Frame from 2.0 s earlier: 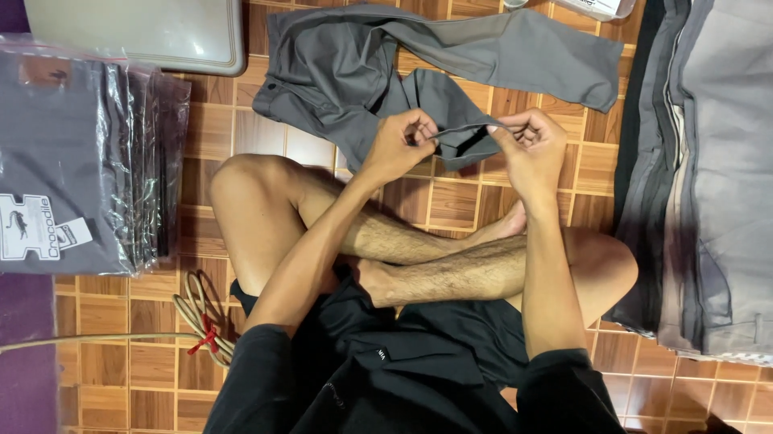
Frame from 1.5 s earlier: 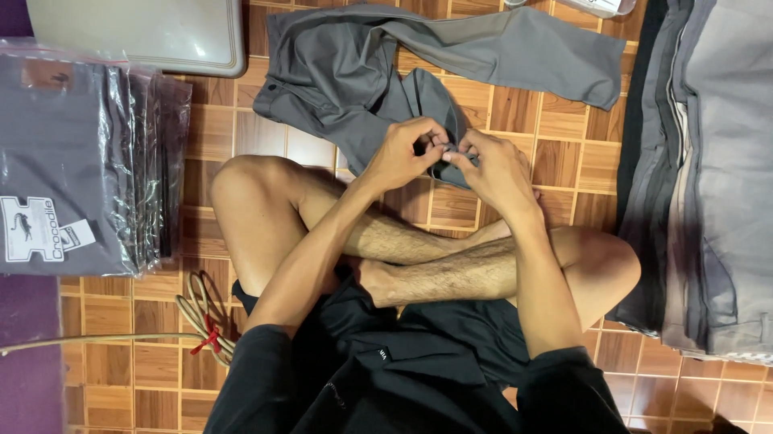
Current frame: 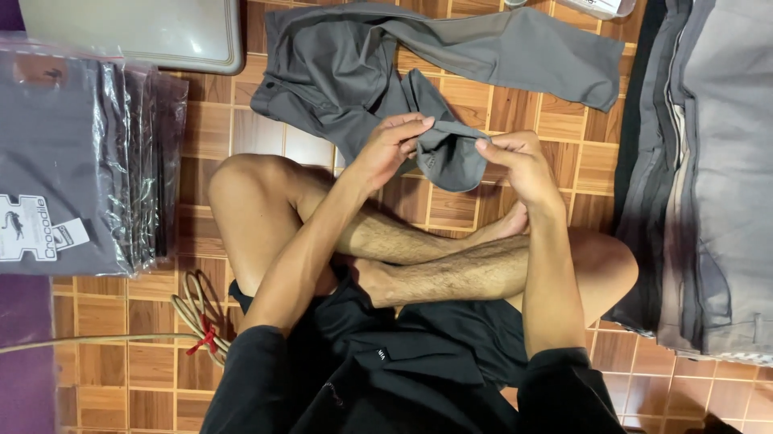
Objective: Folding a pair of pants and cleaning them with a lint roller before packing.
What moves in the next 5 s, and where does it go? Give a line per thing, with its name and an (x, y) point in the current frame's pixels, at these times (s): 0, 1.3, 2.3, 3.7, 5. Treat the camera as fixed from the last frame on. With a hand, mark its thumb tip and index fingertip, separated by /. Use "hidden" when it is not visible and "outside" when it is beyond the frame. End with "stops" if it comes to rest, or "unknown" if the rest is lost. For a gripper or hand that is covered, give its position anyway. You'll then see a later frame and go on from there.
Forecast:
gray pants: (390, 75) (390, 75) (390, 74) (388, 74) (463, 110)
left hand: (430, 122)/(429, 133) (434, 121)/(434, 115) (435, 135)/(438, 99) (433, 143)/(440, 135) (455, 158)/(444, 166)
right hand: (485, 146)/(478, 156) (469, 141)/(468, 149) (459, 145)/(467, 136) (455, 170)/(465, 145) (460, 178)/(454, 167)

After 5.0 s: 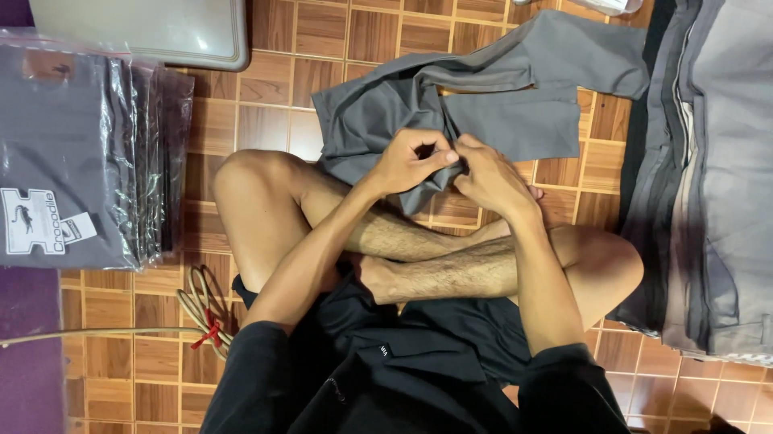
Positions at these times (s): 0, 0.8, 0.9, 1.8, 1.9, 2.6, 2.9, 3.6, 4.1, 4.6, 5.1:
gray pants: (465, 108) (544, 131) (544, 135) (465, 120) (460, 119) (489, 132) (482, 128) (460, 99) (457, 88) (470, 82) (471, 86)
left hand: (457, 156)/(446, 164) (389, 189)/(401, 174) (423, 220)/(443, 196) (381, 84)/(392, 91) (384, 85)/(394, 89) (433, 148)/(418, 163) (407, 118)/(406, 138) (374, 86)/(357, 94) (349, 72)/(343, 79) (394, 112)/(378, 85) (430, 114)/(427, 122)
right hand: (462, 176)/(456, 166) (611, 108)/(583, 90) (612, 110)/(584, 91) (538, 109)/(556, 88) (486, 138)/(530, 95) (519, 175)/(526, 169) (585, 135)/(593, 147) (516, 135)/(556, 129) (555, 116)/(590, 59) (515, 140)/(546, 96) (436, 136)/(428, 121)

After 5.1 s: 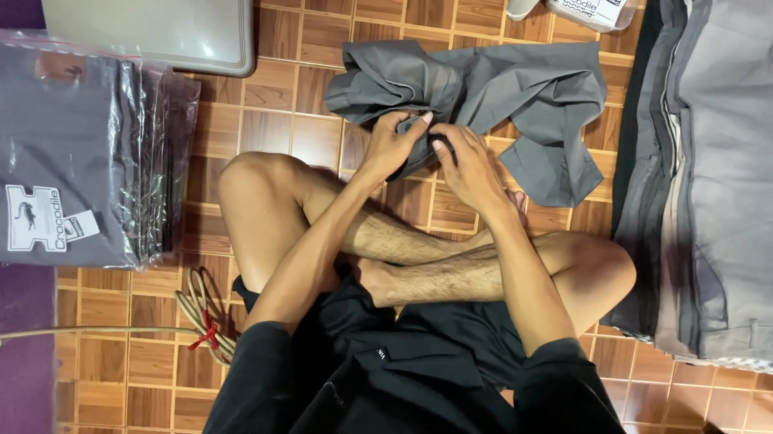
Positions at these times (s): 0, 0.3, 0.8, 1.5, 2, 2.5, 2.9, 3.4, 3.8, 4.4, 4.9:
gray pants: (473, 96) (470, 94) (475, 96) (474, 96) (480, 88) (467, 97) (471, 95) (470, 99) (469, 104) (447, 112) (439, 151)
left hand: (433, 123)/(430, 130) (447, 138)/(439, 147) (442, 156)/(433, 162) (439, 155)/(429, 168) (433, 155)/(452, 158) (426, 149)/(423, 151) (417, 160)/(411, 158) (410, 179)/(398, 174) (433, 145)/(416, 121) (381, 138)/(377, 110) (317, 201)/(338, 177)
right hand: (438, 143)/(431, 129) (454, 137)/(447, 121) (444, 141)/(451, 138) (465, 135)/(460, 132) (469, 123)/(462, 121) (448, 138)/(446, 138) (441, 148)/(438, 150) (444, 152)/(444, 150) (479, 157)/(499, 106) (482, 124)/(486, 131) (566, 106)/(558, 94)

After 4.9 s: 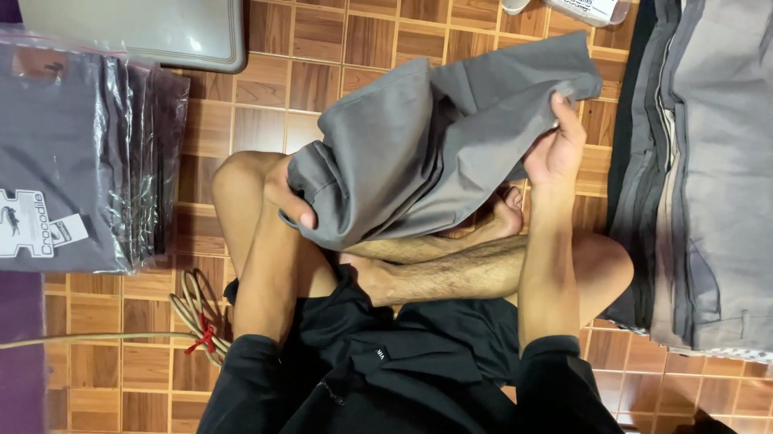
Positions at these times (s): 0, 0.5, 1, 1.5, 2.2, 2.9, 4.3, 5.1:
gray pants: (435, 145) (418, 125) (472, 144) (463, 131) (449, 165) (409, 209) (362, 77) (380, 81)
left hand: (312, 196)/(333, 172) (270, 110)/(264, 75) (433, 219)/(414, 251) (395, 105)/(396, 91) (295, 163)/(294, 146) (203, 365)/(226, 348) (254, 34)/(227, 0) (358, 110)/(336, 95)
right hand: (561, 98)/(553, 86) (617, 152)/(607, 127) (487, 186)/(483, 106) (471, 143)/(489, 155) (473, 172)/(463, 145) (481, 155)/(460, 138) (488, 145)/(470, 110) (582, 156)/(597, 166)

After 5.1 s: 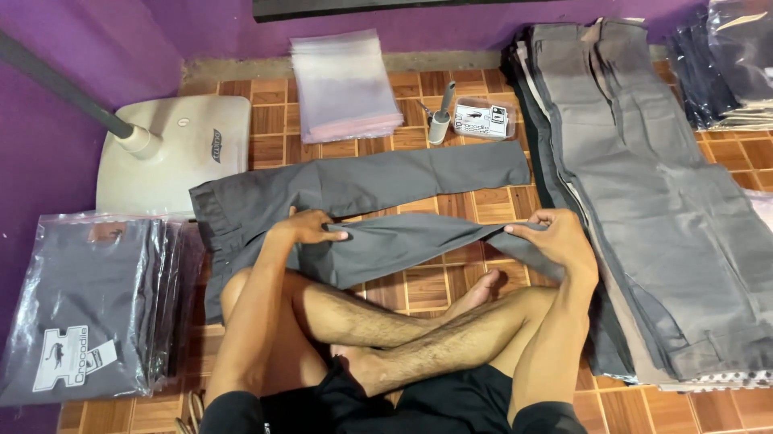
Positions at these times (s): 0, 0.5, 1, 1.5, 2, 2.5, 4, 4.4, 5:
left hand: (346, 236)/(330, 230) (315, 204)/(303, 210) (357, 276)/(374, 247) (360, 249)/(376, 225) (270, 255)/(278, 250) (345, 202)/(335, 187) (362, 232)/(354, 228) (360, 256)/(357, 220) (351, 244)/(360, 212)
right hand: (511, 233)/(528, 239) (545, 210)/(540, 209) (477, 245)/(483, 227) (469, 247)/(477, 235) (450, 245)/(451, 241) (474, 235)/(503, 223) (488, 236)/(509, 228) (467, 241)/(497, 243) (468, 232)/(494, 234)

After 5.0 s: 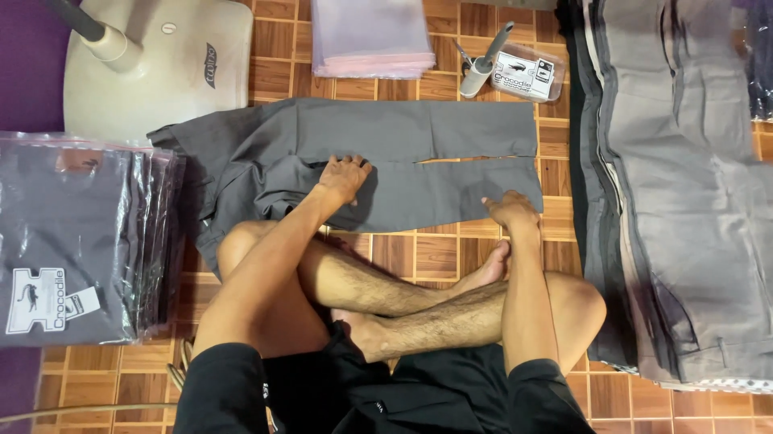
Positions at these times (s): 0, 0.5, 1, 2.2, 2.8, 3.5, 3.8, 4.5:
gray pants: (348, 163) (348, 166) (353, 178) stops
lint roller with gray handle: (482, 66) (482, 66) (489, 67) (458, 160) (492, 156) (471, 148) (447, 157) (445, 149)
left hand: (353, 203)/(365, 169) (373, 202)/(367, 188) (472, 88)/(482, 75) (445, 234)/(438, 207) stops
right hand: (482, 202)/(508, 205) (459, 200)/(466, 199) (450, 193)/(457, 192) (457, 195)/(464, 192) (485, 204)/(485, 206) (472, 210)/(484, 179) (462, 214)/(461, 172) (461, 195)/(465, 167)

